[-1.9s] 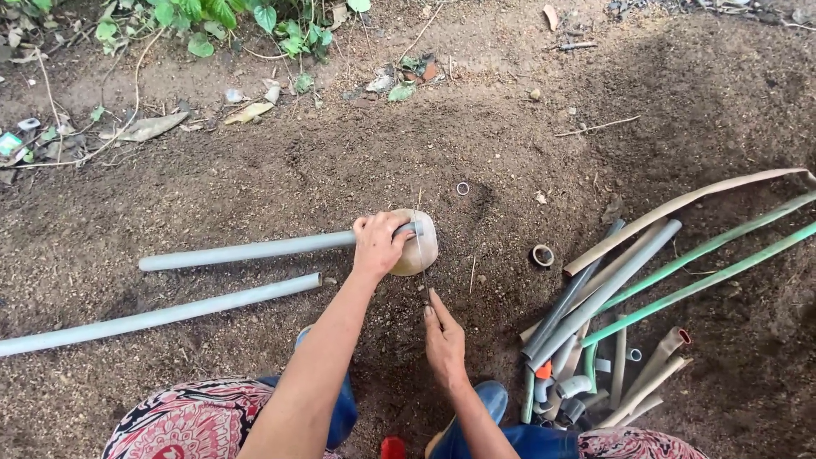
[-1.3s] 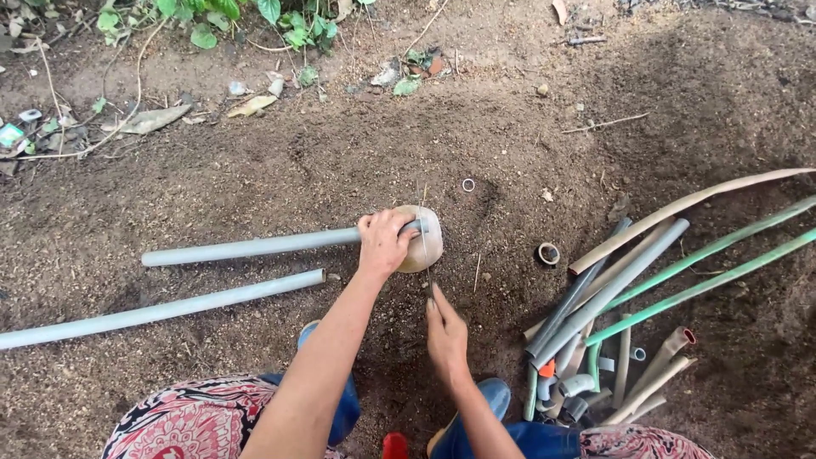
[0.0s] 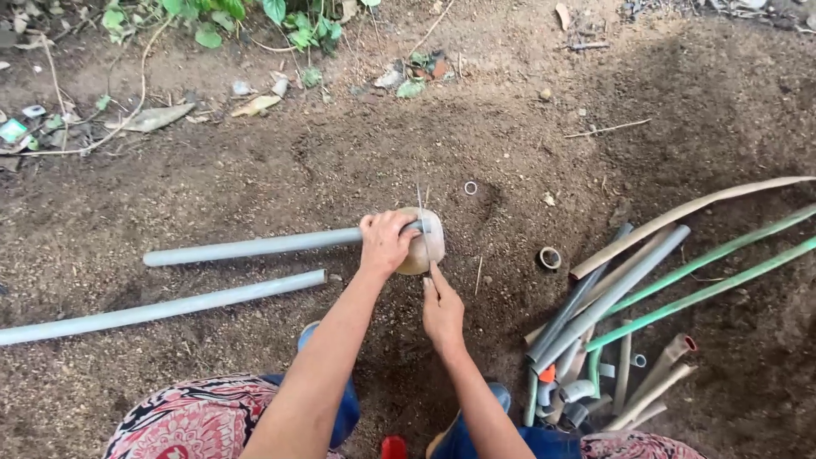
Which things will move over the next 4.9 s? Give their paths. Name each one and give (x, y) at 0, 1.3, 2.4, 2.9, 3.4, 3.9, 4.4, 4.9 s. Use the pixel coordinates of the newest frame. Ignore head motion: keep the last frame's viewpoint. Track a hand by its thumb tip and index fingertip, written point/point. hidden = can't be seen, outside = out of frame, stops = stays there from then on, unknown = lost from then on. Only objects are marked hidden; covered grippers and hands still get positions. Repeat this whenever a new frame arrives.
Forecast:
thin saw blade: (425, 235) (425, 234) (426, 235) (426, 230) (429, 235) (433, 257) (435, 254) (428, 229)
right hand: (430, 287)/(433, 267) (429, 288)/(434, 270) (432, 291)/(435, 272) (431, 282)/(433, 263) (434, 290)/(436, 269) (438, 311)/(441, 288) (436, 304)/(442, 283) (433, 286)/(437, 266)

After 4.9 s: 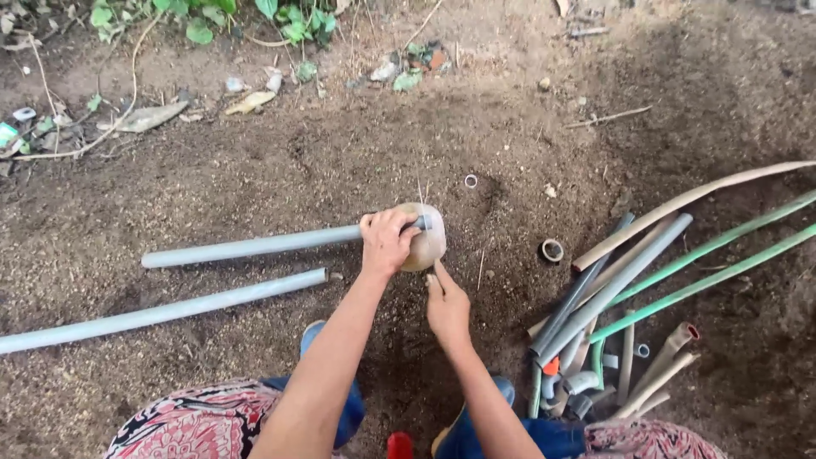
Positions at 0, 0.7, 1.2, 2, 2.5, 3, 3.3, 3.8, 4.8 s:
thin saw blade: (427, 231) (432, 262) (427, 228) (435, 256) (431, 233) (428, 236) (428, 234) (429, 242) (433, 248)
right hand: (433, 287)/(437, 267) (437, 306)/(439, 285) (433, 287)/(437, 267) (440, 309)/(442, 287) (437, 286)/(440, 265) (433, 293)/(436, 273) (435, 287)/(437, 267) (433, 296)/(437, 275) (435, 303)/(440, 282)

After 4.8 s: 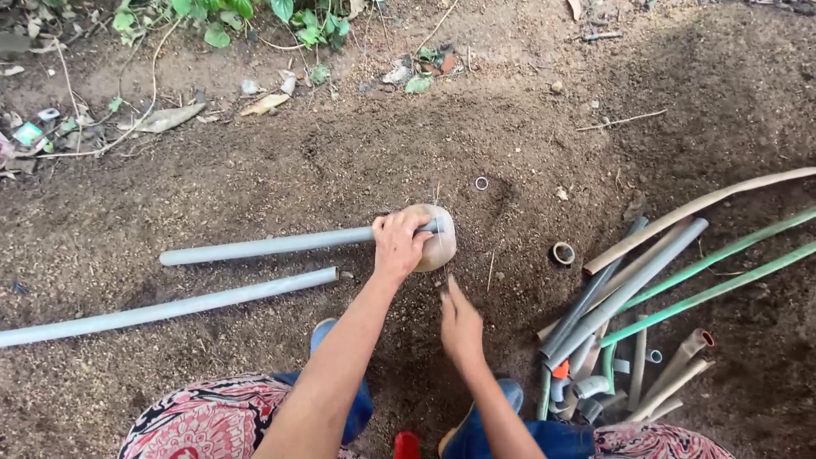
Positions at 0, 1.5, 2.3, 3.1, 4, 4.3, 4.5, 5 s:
thin saw blade: (442, 246) (459, 291) (453, 277) (446, 248) (443, 230) (447, 250) (449, 254) (447, 230)
right hand: (445, 301)/(449, 281) (471, 360)/(475, 333) (462, 340)/(467, 313) (451, 300)/(452, 277) (447, 283)/(451, 265) (454, 307)/(456, 282) (454, 305)/(458, 281) (452, 283)/(454, 263)

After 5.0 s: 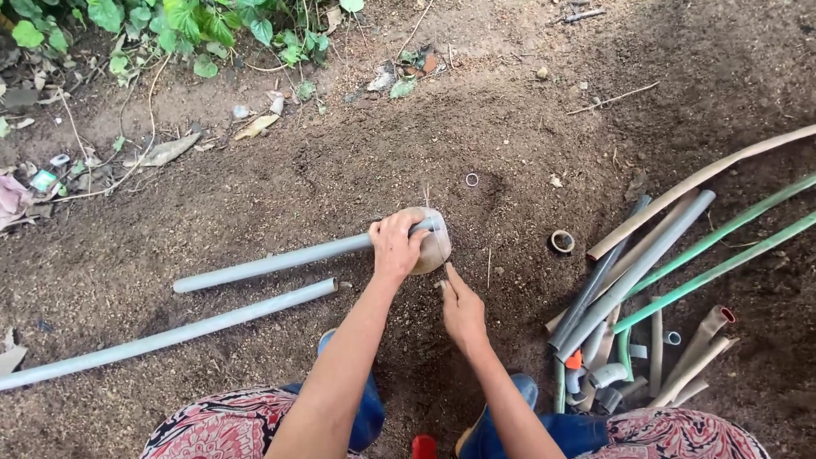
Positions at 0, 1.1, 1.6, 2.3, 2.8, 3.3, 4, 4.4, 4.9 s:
thin saw blade: (437, 236) (443, 257) (440, 243) (443, 259) (439, 244) (440, 252) stops
right hand: (448, 288)/(449, 268) (451, 300)/(454, 280) (451, 293)/(451, 273) (451, 312)/(455, 286) (448, 295)/(451, 275) stops

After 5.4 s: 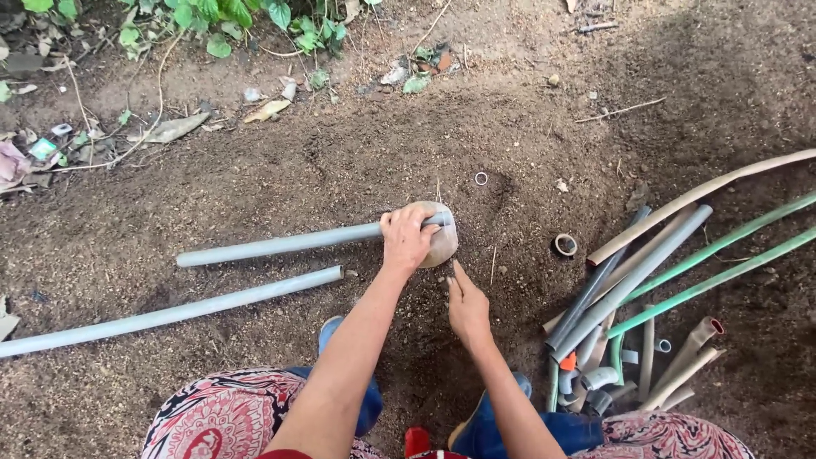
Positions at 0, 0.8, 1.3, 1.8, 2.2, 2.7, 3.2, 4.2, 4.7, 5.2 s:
short gray PVC pipe: (314, 238) (317, 238) (315, 236) (317, 231) (316, 237) (317, 232) (319, 245) (431, 161) (451, 196) (353, 234)
thin saw blade: (447, 235) (449, 232) (449, 237) (451, 247) (453, 252) (451, 232) (451, 232) (494, 296) (509, 270) (519, 275)
left hand: (441, 228)/(434, 212) (441, 228)/(435, 213) (441, 227)/(435, 212) (442, 227)/(435, 213) (442, 226)/(435, 211) (442, 225)/(435, 212) (437, 225)/(435, 209) (436, 184)/(440, 153) (455, 214)/(466, 181) (455, 220)/(463, 202)
right hand: (453, 283)/(456, 264) (455, 278)/(457, 260) (455, 286)/(457, 267) (456, 293)/(456, 273) (459, 300)/(459, 279) (456, 281)/(458, 263) (457, 271)/(458, 256) (497, 358)/(507, 335) (506, 326)/(517, 305) (517, 346)/(529, 317)

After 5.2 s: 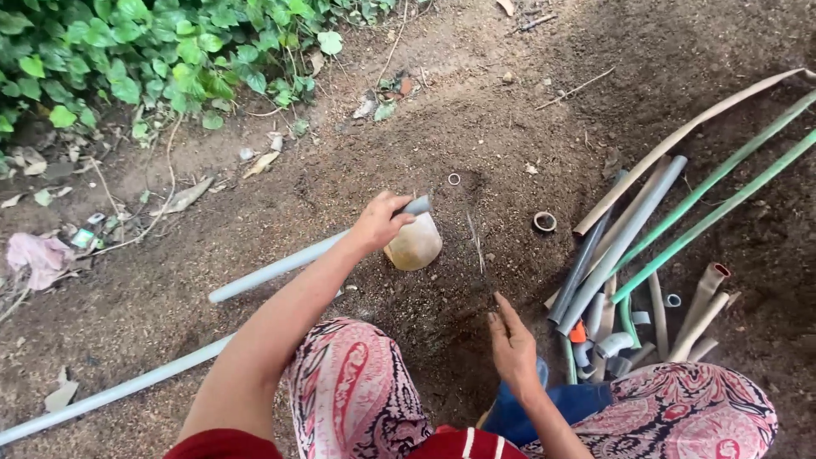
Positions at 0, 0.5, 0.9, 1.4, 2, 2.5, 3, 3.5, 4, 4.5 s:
short gray PVC pipe: (321, 249) (311, 264) (309, 263) (312, 262) (312, 263) (311, 263) (309, 263) (309, 268) (311, 270) (313, 276)
thin saw blade: (479, 255) (435, 256) (436, 257) (433, 251) (438, 260) (433, 258) (436, 258) (434, 260) (433, 251) (437, 259)
left hand: (411, 218)/(416, 200) (410, 230)/(412, 222) (411, 233)/(412, 223) (416, 237)/(411, 220) (412, 235)/(410, 221) (414, 238)/(411, 222) stops
right hand: (490, 321)/(498, 293) (455, 312)/(457, 288) (452, 308)/(455, 284) (444, 297)/(444, 277) (452, 312)/(453, 291) (443, 305)/(444, 285) (451, 308)/(449, 285) (447, 301)/(447, 282) (448, 294)/(447, 278) (457, 301)/(454, 281)

